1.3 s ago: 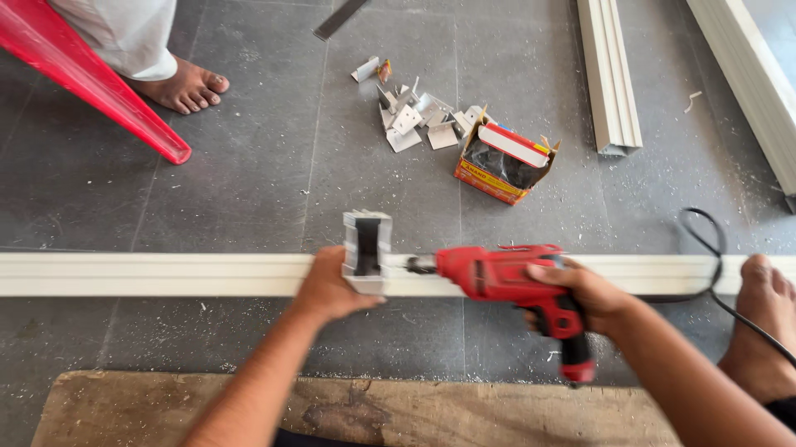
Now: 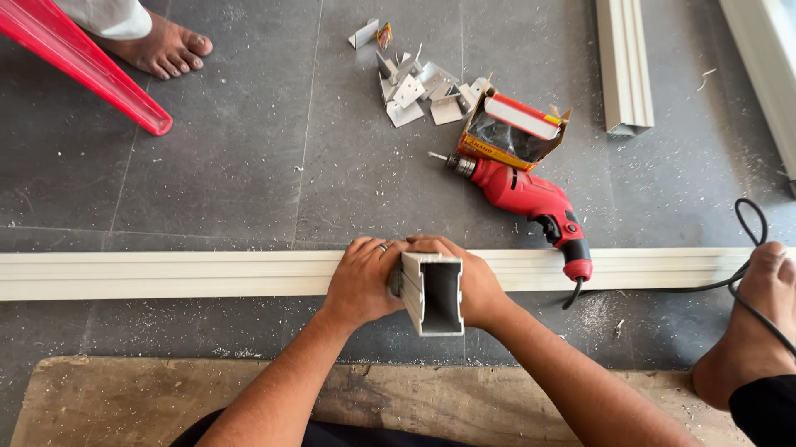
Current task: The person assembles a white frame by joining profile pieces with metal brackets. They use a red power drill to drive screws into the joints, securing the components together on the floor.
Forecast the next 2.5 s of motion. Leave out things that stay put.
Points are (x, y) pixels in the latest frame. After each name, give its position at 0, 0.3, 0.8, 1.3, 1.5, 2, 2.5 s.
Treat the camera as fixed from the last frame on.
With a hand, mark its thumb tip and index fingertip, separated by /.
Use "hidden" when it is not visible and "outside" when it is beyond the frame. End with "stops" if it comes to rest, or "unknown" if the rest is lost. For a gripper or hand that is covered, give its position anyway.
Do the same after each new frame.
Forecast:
red power drill: (525, 195) (525, 195) (525, 195) (525, 195) (525, 195) (513, 188) (524, 217)
short white hollow profile piece: (430, 289) (428, 292) (428, 293) (426, 287) (423, 247) (382, 237) (282, 203)
left hand: (412, 299)/(406, 245) (412, 302)/(402, 243) (410, 301)/(402, 243) (411, 302)/(400, 240) (408, 296)/(402, 238) (391, 290)/(381, 245) (319, 261)/(297, 228)
right hand: (417, 301)/(411, 248) (415, 303)/(410, 252) (413, 305)/(408, 251) (411, 301)/(410, 250) (420, 297)/(423, 246) (516, 238)/(558, 216) (547, 248)/(547, 244)

